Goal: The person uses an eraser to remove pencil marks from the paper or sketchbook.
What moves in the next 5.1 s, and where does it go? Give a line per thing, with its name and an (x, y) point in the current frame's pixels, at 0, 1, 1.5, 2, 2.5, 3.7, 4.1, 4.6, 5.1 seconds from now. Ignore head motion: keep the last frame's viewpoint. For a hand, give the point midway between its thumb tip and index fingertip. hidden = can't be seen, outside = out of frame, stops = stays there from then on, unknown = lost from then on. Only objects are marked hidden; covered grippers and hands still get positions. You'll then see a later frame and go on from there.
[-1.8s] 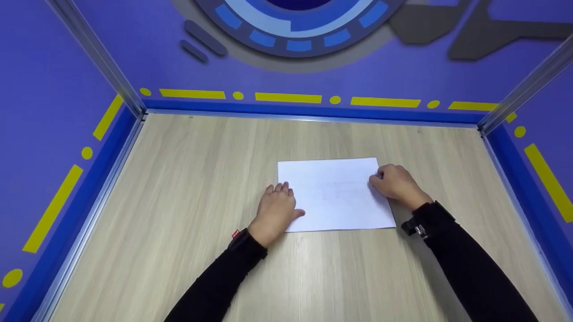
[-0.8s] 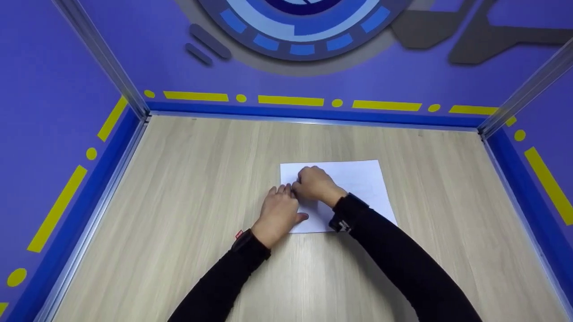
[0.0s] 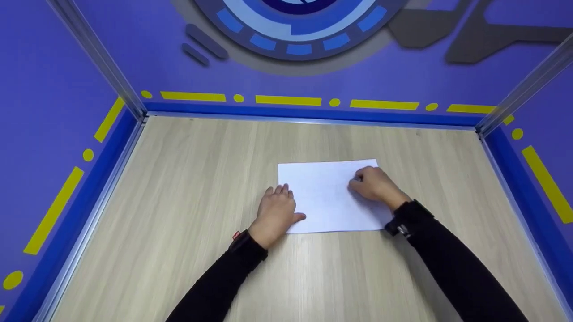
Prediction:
small dark eraser: (358, 179) (345, 177) (295, 178) (333, 175) (378, 177) (302, 183) (304, 182) (351, 181) (381, 182)
right hand: (357, 188) (346, 185) (301, 187) (336, 185) (379, 186) (306, 189) (308, 192) (354, 190) (380, 190)

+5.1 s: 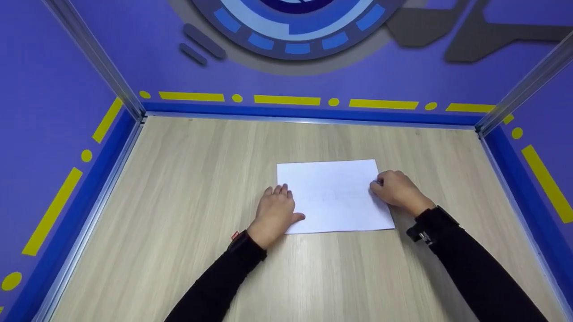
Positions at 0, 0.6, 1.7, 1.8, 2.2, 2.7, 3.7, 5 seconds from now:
small dark eraser: (380, 182) (337, 182) (341, 179) (351, 179) (382, 181) (379, 182) (296, 183) (382, 181)
right hand: (379, 190) (336, 192) (344, 190) (353, 190) (381, 190) (380, 191) (299, 193) (382, 192)

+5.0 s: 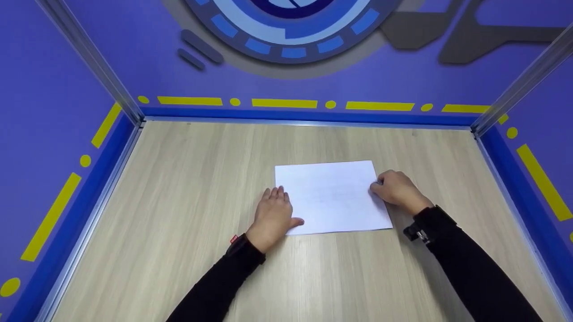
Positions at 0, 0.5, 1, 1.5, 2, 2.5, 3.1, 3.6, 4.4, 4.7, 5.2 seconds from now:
small dark eraser: (380, 182) (354, 182) (295, 185) (309, 184) (374, 183) (379, 186) (335, 180) (290, 183) (369, 180) (378, 180) (361, 181)
right hand: (380, 193) (355, 190) (298, 196) (314, 194) (372, 192) (380, 195) (340, 190) (296, 192) (368, 188) (380, 189) (361, 190)

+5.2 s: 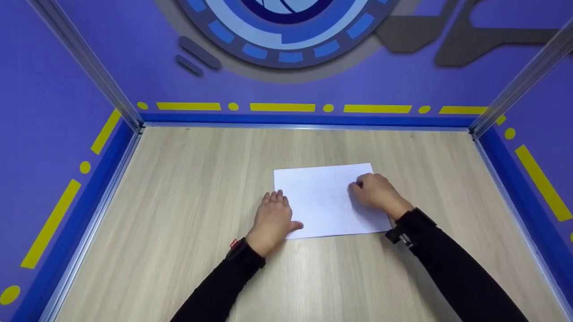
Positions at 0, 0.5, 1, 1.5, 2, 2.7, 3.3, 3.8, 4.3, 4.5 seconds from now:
small dark eraser: (359, 184) (299, 189) (306, 189) (370, 186) (379, 187) (324, 187) (300, 188) (364, 187) (377, 188) (376, 187)
right hand: (359, 192) (303, 199) (310, 201) (369, 197) (381, 197) (326, 197) (304, 199) (365, 196) (379, 197) (377, 198)

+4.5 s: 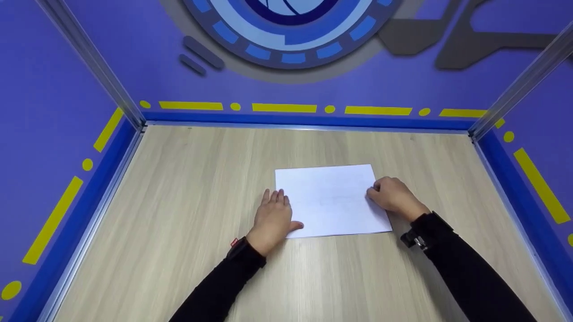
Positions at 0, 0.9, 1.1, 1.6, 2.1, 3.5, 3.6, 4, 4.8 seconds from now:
small dark eraser: (376, 188) (293, 193) (299, 192) (344, 190) (381, 191) (295, 193) (297, 193) (334, 191) (382, 190)
right hand: (377, 198) (299, 204) (304, 204) (347, 201) (383, 201) (299, 206) (300, 205) (338, 201) (382, 200)

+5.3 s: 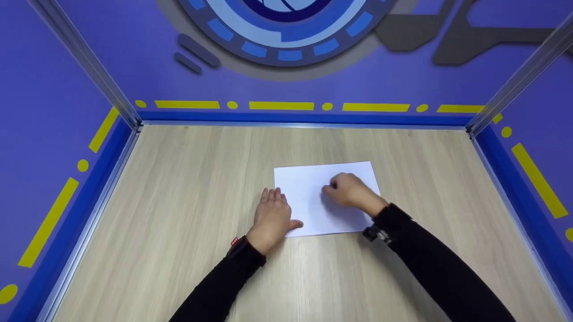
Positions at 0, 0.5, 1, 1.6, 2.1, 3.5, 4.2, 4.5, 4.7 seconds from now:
small dark eraser: (333, 185) (291, 189) (296, 190) (339, 186) (380, 185) (303, 191) (377, 185) (377, 184) (372, 182)
right hand: (334, 195) (295, 201) (300, 202) (341, 199) (382, 196) (307, 203) (378, 195) (379, 195) (373, 192)

